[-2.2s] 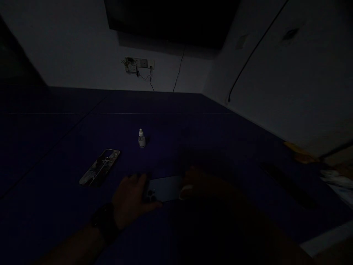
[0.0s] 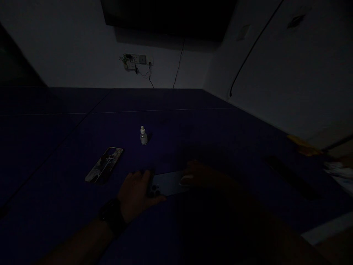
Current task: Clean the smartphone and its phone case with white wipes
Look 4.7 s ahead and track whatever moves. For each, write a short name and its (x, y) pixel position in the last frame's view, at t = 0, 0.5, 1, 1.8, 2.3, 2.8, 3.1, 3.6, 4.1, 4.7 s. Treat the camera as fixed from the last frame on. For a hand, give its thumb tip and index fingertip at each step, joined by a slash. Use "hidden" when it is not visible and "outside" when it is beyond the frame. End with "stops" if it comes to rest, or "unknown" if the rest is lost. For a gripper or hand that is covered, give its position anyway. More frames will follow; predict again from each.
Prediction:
white wipe: (186, 180) (186, 184) (183, 177) (190, 179) (188, 174) (186, 181) (182, 171) (182, 180) (181, 182) (178, 177)
right hand: (182, 182)/(182, 184) (181, 186)/(182, 188) (180, 181)/(180, 182) (184, 182)/(186, 184) (186, 180)/(183, 180) (183, 189)/(182, 174) (177, 178)/(179, 166) (175, 185)/(172, 169) (174, 190)/(169, 172) (174, 184)/(175, 172)

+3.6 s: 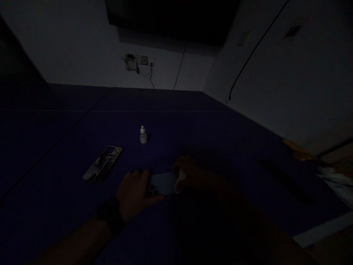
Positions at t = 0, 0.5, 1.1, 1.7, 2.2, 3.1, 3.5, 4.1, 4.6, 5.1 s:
white wipe: (180, 180) (179, 182) (175, 177) (173, 183) (170, 172) (164, 177) (161, 175) (158, 174) (174, 161) (164, 145)
left hand: (162, 197)/(151, 177) (162, 198)/(152, 178) (157, 198)/(155, 179) (160, 199)/(156, 178) (161, 199)/(157, 179) (159, 198)/(151, 179) (160, 199)/(152, 178) (160, 199)/(152, 178) (159, 197)/(153, 179) (156, 195)/(157, 171)
right hand: (173, 185)/(171, 169) (172, 190)/(167, 172) (172, 184)/(173, 173) (169, 190)/(170, 175) (164, 178)/(171, 171) (159, 180)/(165, 173) (157, 176)/(163, 172) (156, 178)/(160, 174) (170, 157)/(176, 159) (165, 143)/(167, 138)

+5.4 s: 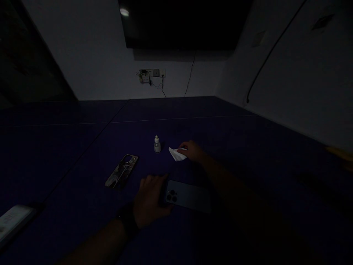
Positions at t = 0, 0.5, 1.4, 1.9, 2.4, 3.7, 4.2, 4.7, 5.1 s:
blue smartphone: (186, 197) (186, 197) (185, 194) (182, 194) (194, 177) (181, 195) (189, 199) (190, 200) (173, 186)
patterned phone case: (122, 172) (122, 172) (122, 172) (124, 169) (142, 168) (180, 194) (188, 198) (191, 204) (173, 185)
left hand: (170, 206)/(171, 177) (169, 205)/(169, 173) (162, 190)/(158, 177) (133, 173)/(128, 167) (141, 161)/(143, 155) (175, 186)/(170, 172) (181, 192)/(176, 176) (172, 180)/(194, 194) (169, 179)/(169, 169)
right hand: (178, 151)/(179, 150) (181, 142)/(180, 141) (181, 194)/(183, 184) (182, 206)/(178, 188) (199, 173)/(190, 171) (189, 183)/(183, 171) (198, 180)/(189, 183) (202, 222)/(191, 211) (195, 194)/(180, 195)

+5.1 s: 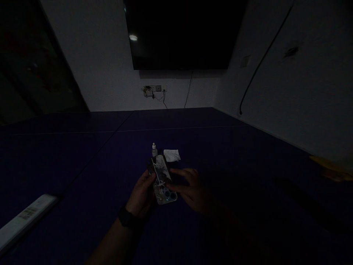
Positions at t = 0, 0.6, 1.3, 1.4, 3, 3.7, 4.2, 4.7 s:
blue smartphone: (163, 180) (172, 186) (174, 191) (173, 190) (175, 177) (171, 182) (166, 183) (165, 184)
patterned phone case: (162, 179) (172, 186) (174, 191) (174, 191) (175, 177) (171, 183) (166, 183) (164, 184)
right hand: (179, 187)/(166, 185) (177, 181)/(177, 182) (184, 185)/(180, 181) (185, 180)/(181, 179) (176, 171)/(172, 168) (175, 173)/(168, 178) (167, 176)/(167, 175) (169, 180)/(165, 175)

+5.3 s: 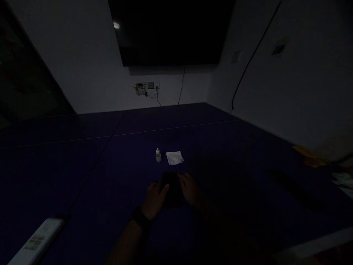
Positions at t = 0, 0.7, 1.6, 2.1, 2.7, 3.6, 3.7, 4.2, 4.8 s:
blue smartphone: (172, 189) (173, 189) (173, 189) (172, 189) (173, 186) (169, 189) (169, 190) (169, 192) (168, 195)
patterned phone case: (172, 189) (173, 189) (173, 189) (172, 189) (173, 186) (168, 188) (167, 189) (169, 192) (168, 195)
left hand: (167, 188)/(167, 182) (147, 183)/(142, 172) (145, 182)/(142, 173) (172, 193)/(170, 184) (162, 182)/(170, 175) unknown
right hand: (181, 180)/(176, 175) (181, 192)/(173, 179) (186, 177)/(183, 170) (175, 187)/(174, 179) (178, 176)/(173, 178) (177, 184)/(172, 186) (178, 189)/(172, 188) (179, 210)/(174, 181) (180, 208)/(172, 187)

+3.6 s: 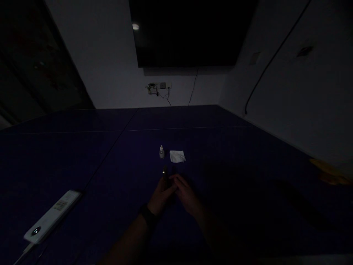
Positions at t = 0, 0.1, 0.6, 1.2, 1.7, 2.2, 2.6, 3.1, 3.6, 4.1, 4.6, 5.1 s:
blue smartphone: (167, 182) (166, 183) (167, 185) (165, 187) (164, 185) (169, 189) (168, 195) (170, 202) (169, 202) (169, 203) (174, 205) (176, 206)
patterned phone case: (166, 181) (165, 182) (167, 185) (165, 187) (162, 185) (169, 189) (168, 195) (170, 202) (169, 202) (169, 203) (173, 204) (174, 203)
right hand: (174, 179)/(170, 180) (174, 183)/(170, 182) (174, 202)/(173, 177) (175, 200)/(170, 181) (169, 191)/(161, 183) (174, 191)/(169, 190) (171, 198)/(166, 197) (173, 204)/(167, 201) (173, 206)/(168, 203) (173, 203)/(170, 208) (175, 210)/(172, 207) (174, 213)/(174, 202)

